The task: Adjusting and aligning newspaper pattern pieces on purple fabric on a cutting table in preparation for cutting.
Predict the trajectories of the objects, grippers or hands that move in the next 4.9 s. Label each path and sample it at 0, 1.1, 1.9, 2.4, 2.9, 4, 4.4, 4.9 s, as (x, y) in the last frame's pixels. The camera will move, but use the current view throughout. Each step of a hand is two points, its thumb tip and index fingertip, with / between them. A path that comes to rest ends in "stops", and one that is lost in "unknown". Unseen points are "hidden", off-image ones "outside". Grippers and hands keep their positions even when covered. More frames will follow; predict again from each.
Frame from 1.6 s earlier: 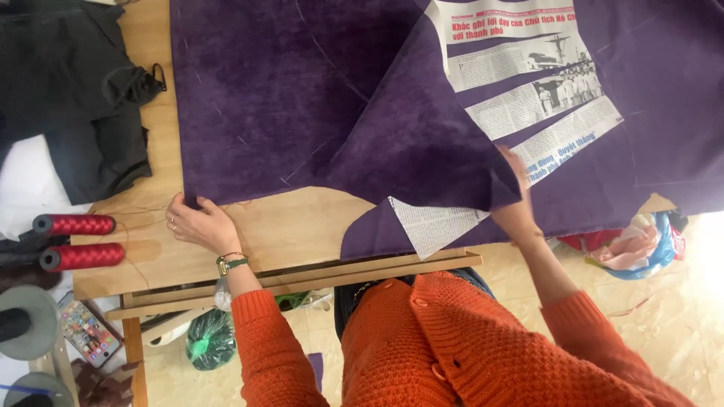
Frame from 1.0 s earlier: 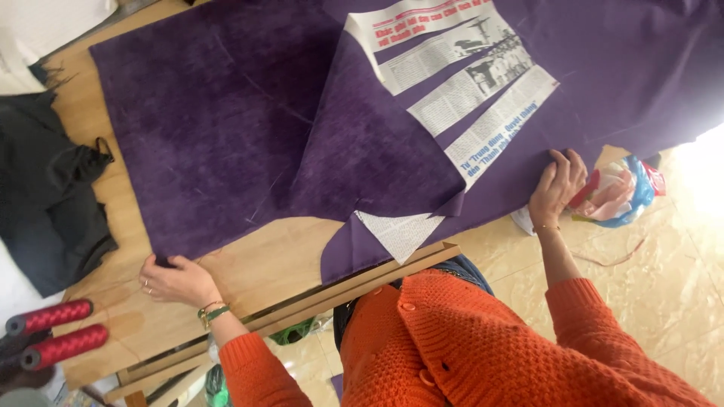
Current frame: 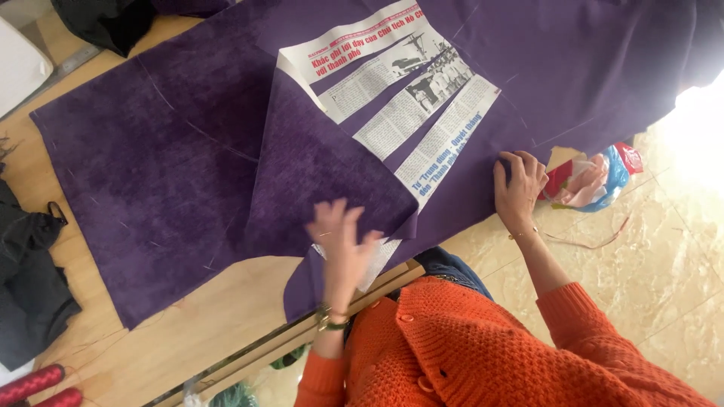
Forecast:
slashed newspaper pattern piece: (391, 127) (378, 137) hidden hidden hidden (355, 61) (353, 63) (367, 85)
dark purple velvet fabric piece: (192, 170) (194, 168) (190, 171) (221, 170) (209, 173) (197, 185) stops
left hand: (368, 227)/(349, 209) (187, 240)/(178, 245) (239, 221)/(218, 224) (373, 230)/(366, 217) (391, 229)/(384, 211) (304, 167)/(294, 170) (301, 164)/(282, 166) (313, 189)/(290, 192)
right hand: (495, 164)/(501, 153) (449, 40)/(451, 29) unknown

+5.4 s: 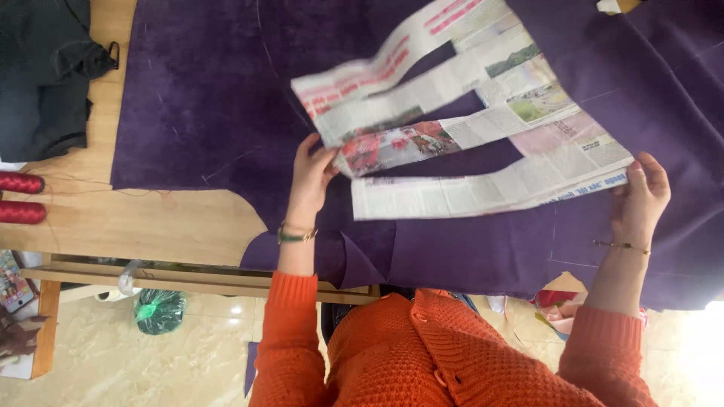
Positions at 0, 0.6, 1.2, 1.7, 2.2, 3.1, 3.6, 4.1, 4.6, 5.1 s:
slashed newspaper pattern piece: (464, 127) (447, 142) (431, 160) (407, 178) (406, 182) (403, 187) (403, 185) (404, 182) (414, 177) (418, 176)
left hand: (336, 149)/(320, 135) (327, 170)/(310, 161) (332, 207)/(313, 202) (297, 219)/(275, 213) (294, 218)/(273, 213) (287, 219)/(275, 214) (288, 220)/(275, 213) (288, 216)/(271, 211) (287, 215)/(268, 212) (305, 218)/(279, 214)
right hand: (629, 163)/(634, 157) (612, 179)/(621, 169) (594, 188)/(601, 177) (553, 221)/(560, 203) (570, 226)/(575, 212) (560, 222)/(568, 213) (560, 221)/(570, 213) (558, 222)/(570, 211) (566, 227)/(573, 213) (568, 231)/(569, 213)

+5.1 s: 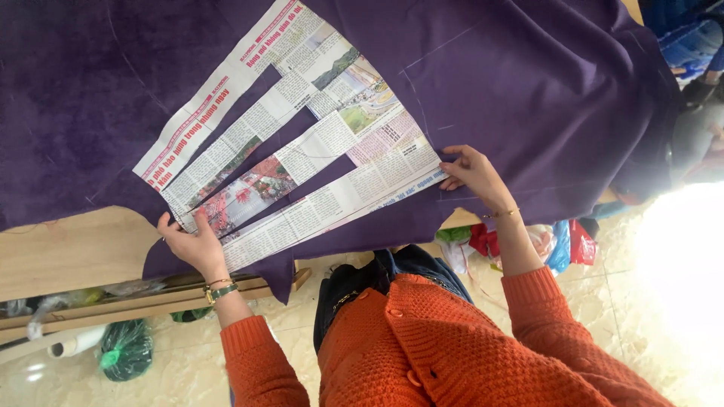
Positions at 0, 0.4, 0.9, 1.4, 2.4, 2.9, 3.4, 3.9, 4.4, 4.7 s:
smooth purple fabric piece: (447, 96) (447, 96) (447, 96) (454, 111) (449, 105) (450, 103) (450, 94) (456, 110) (460, 109) (463, 106)
right hand: (441, 168)/(443, 151) (443, 168)/(443, 152) (624, 167)/(643, 156) (654, 189)/(676, 187) (693, 177)/(693, 182) outside (587, 18)/outside outside outside outside

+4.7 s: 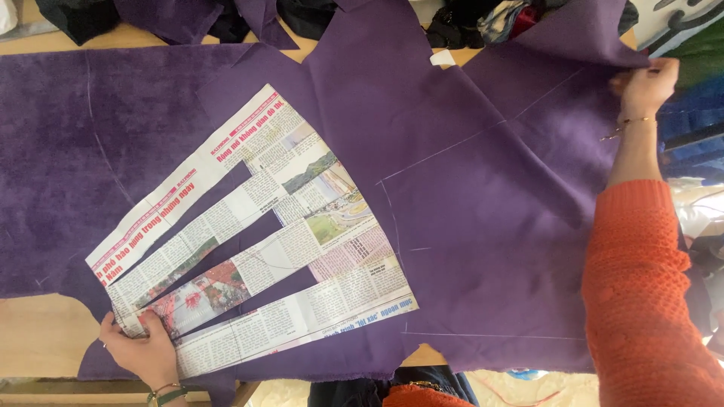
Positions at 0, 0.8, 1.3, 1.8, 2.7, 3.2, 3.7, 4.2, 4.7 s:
slashed newspaper pattern piece: (255, 242) (250, 241) (251, 237) (248, 236) (245, 248) (253, 251) (310, 239) (271, 229) (257, 219)
smooth purple fabric piece: (447, 206) (446, 203) (444, 199) (442, 202) (300, 264) stops
left hand: (143, 312)/(110, 316) (137, 310)/(106, 312) (140, 307)/(106, 310) (142, 308)/(108, 309) (141, 312)/(118, 306) (145, 304)/(132, 282) (194, 281)/(179, 257) (157, 267)/(144, 249) (149, 253)/(127, 235)
right hand: (643, 81)/(648, 63) (596, 92)/(609, 90) (589, 94)/(605, 85) (539, 125)/(556, 108) (384, 232)/(394, 215) (409, 274)/(415, 264) (456, 292)/(459, 288) (411, 276)/(418, 268) (389, 279)/(402, 264)

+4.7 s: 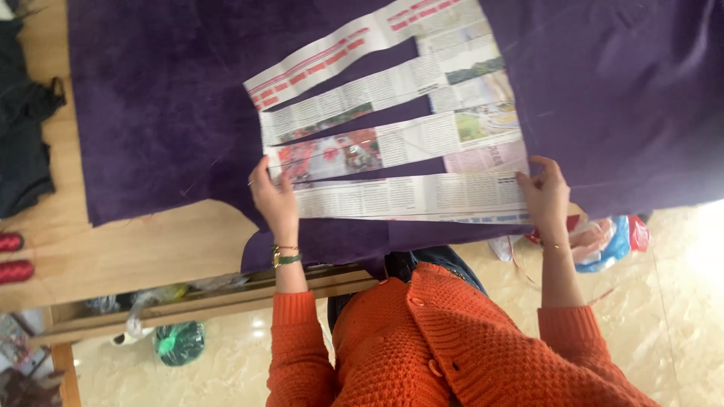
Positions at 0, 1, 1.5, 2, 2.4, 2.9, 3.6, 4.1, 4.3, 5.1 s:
left hand: (285, 177)/(268, 157) (309, 142)/(281, 122) (324, 137)/(292, 114) (327, 135)/(292, 112) (310, 155)/(272, 137) (262, 188)/(224, 182) (257, 197)/(233, 189) (285, 159)/(257, 146) (279, 151)/(252, 133) (275, 146)/(245, 129)

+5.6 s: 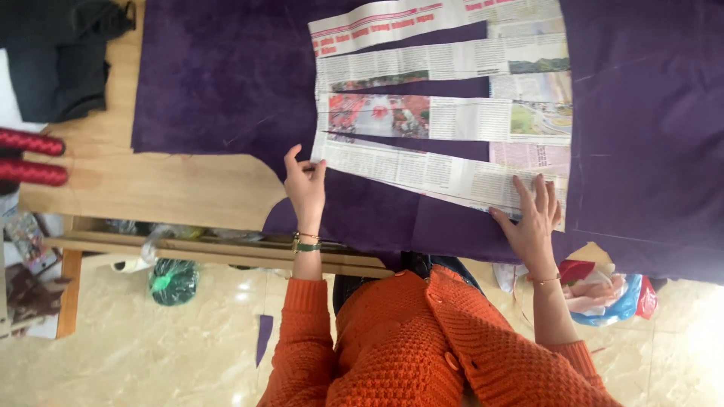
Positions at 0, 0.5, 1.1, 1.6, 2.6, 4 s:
slashed newspaper pattern piece: (443, 109) (445, 109) (444, 112) (466, 88) (492, 89) (460, 106)
dark purple velvet fabric piece: (260, 79) (260, 79) (260, 79) (271, 82) (244, 73) (242, 63)
left hand: (323, 162)/(300, 147) (346, 171)/(325, 164) (405, 226)/(392, 216) (403, 216)/(392, 210) (227, 141)/(224, 137) (345, 103)/(343, 95)
right hand: (495, 209)/(520, 178) (480, 213)/(510, 176) (445, 198)/(433, 178) (505, 155)/(504, 146) (540, 159)/(543, 158) (543, 200)/(567, 187)

